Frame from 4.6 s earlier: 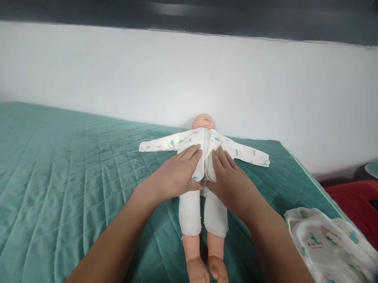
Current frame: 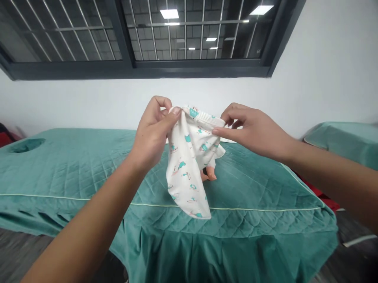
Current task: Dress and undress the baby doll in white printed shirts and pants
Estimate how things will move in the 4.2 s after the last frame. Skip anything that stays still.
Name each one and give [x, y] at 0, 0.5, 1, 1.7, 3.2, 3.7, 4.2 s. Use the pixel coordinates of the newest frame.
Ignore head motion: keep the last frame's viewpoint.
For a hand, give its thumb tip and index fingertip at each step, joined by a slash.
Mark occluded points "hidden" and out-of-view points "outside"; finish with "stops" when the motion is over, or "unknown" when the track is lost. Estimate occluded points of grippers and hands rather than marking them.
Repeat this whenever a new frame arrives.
white printed baby pants: [192, 156] [203, 164] [206, 172] [198, 184] [204, 185] [207, 184] [207, 184]
left hand: [183, 108]/[174, 113] [201, 127]/[197, 128] [209, 155]/[207, 160] [210, 175]/[214, 169] [211, 169]/[211, 169] [211, 170]/[211, 170] [218, 168]/[216, 170]
right hand: [213, 130]/[223, 133] [200, 104]/[212, 123] [217, 114]/[210, 132] [209, 136]/[201, 144] unknown

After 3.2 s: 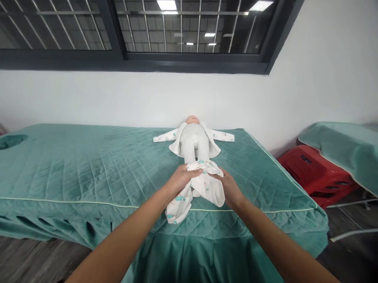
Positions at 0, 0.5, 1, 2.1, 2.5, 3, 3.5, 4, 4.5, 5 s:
white printed baby pants: [196, 186] [201, 184] [200, 184] [196, 166] [195, 163] [193, 161] [191, 159] [192, 158] stops
left hand: [204, 169]/[204, 169] [205, 170]/[205, 170] [211, 168]/[210, 170] [205, 149]/[205, 148] [203, 146]/[203, 144] [200, 143]/[198, 144] [194, 140]/[195, 143] [191, 142]/[190, 147] stops

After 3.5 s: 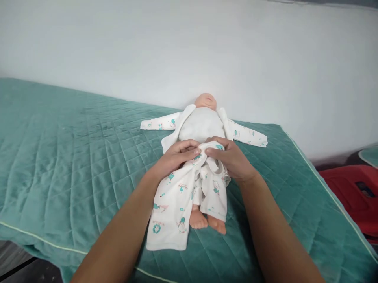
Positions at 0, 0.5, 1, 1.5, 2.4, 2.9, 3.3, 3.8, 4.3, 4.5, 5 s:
white printed baby pants: [188, 186] [191, 186] [192, 186] [194, 187] [198, 189] [197, 186] [196, 187] [205, 183] [205, 217] [212, 233] [204, 231]
left hand: [202, 150]/[202, 152] [195, 153]/[192, 157] [197, 155]/[191, 156] [200, 157]/[193, 157] [202, 173]/[203, 155] [193, 168]/[194, 163] [191, 153]/[192, 160] [202, 176]/[205, 166] [193, 204]/[194, 201] [199, 229]/[201, 210] [185, 244]/[183, 221]
right hand: [203, 150]/[205, 150] [206, 152]/[216, 155] [203, 156]/[205, 154] [201, 157]/[202, 155] [201, 149]/[204, 148] [196, 150]/[199, 154] [197, 178]/[193, 170] [200, 158]/[198, 153] [193, 182]/[198, 176] [196, 188]/[195, 184] [194, 192]/[197, 193]

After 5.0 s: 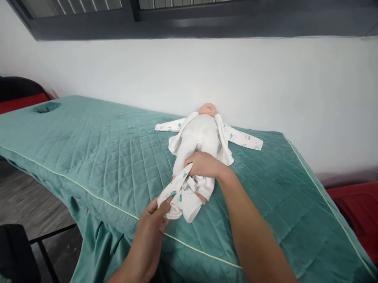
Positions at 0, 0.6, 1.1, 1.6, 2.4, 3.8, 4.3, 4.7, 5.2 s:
white printed baby pants: [187, 193] [187, 187] [181, 175] [184, 184] [184, 170] [191, 170] stops
left hand: [172, 197]/[175, 190] [172, 184]/[176, 178] [172, 160]/[170, 163] [167, 182]/[173, 174] [171, 151]/[170, 151] [159, 141]/[160, 138] [184, 127]/[185, 129] [170, 122]/[168, 124] [167, 129]/[168, 127]
right hand: [186, 173]/[189, 174] [183, 169]/[192, 172] [182, 165]/[185, 167] [184, 172]/[188, 166] [191, 159]/[192, 157] [201, 142]/[202, 147] [228, 136]/[231, 139] [224, 144]/[230, 142] [223, 143]/[228, 144]

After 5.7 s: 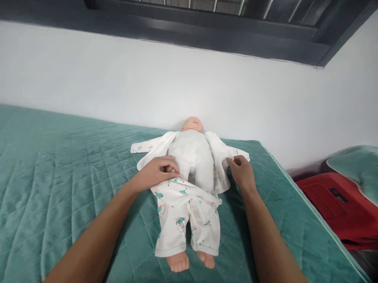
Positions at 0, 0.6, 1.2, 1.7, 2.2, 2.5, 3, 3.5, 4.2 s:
white printed baby pants: [189, 211] [187, 218] [187, 212] [187, 197] stops
left hand: [181, 174]/[177, 176] [172, 205]/[172, 203] [179, 180]/[172, 187] [171, 160]/[169, 165] [170, 156]/[169, 161] [169, 152]/[168, 156] [170, 162]/[169, 162] [174, 170]/[174, 167] [171, 167]/[173, 167]
right hand: [228, 158]/[231, 161] [202, 167]/[203, 173] [189, 192]/[197, 192] [213, 164]/[212, 162] [213, 162]/[217, 157] [212, 161]/[213, 156] [209, 166]/[210, 162] [209, 164]/[205, 160] [208, 166]/[205, 162]

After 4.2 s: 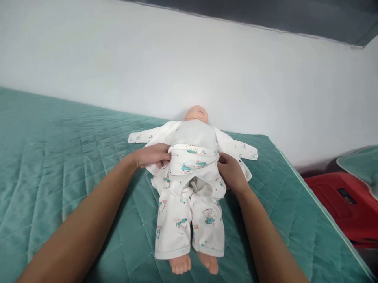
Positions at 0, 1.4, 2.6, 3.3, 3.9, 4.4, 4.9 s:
left hand: [173, 161]/[175, 161] [176, 150]/[180, 146] [172, 155]/[172, 153] [167, 148]/[168, 138] [186, 154]/[181, 154] [183, 133]/[178, 137] [180, 133]/[175, 137]
right hand: [213, 161]/[210, 157] [215, 157]/[208, 152] [212, 161]/[206, 154] [222, 157]/[218, 152] [207, 162]/[212, 158] [204, 142]/[207, 146] [212, 132]/[215, 140]

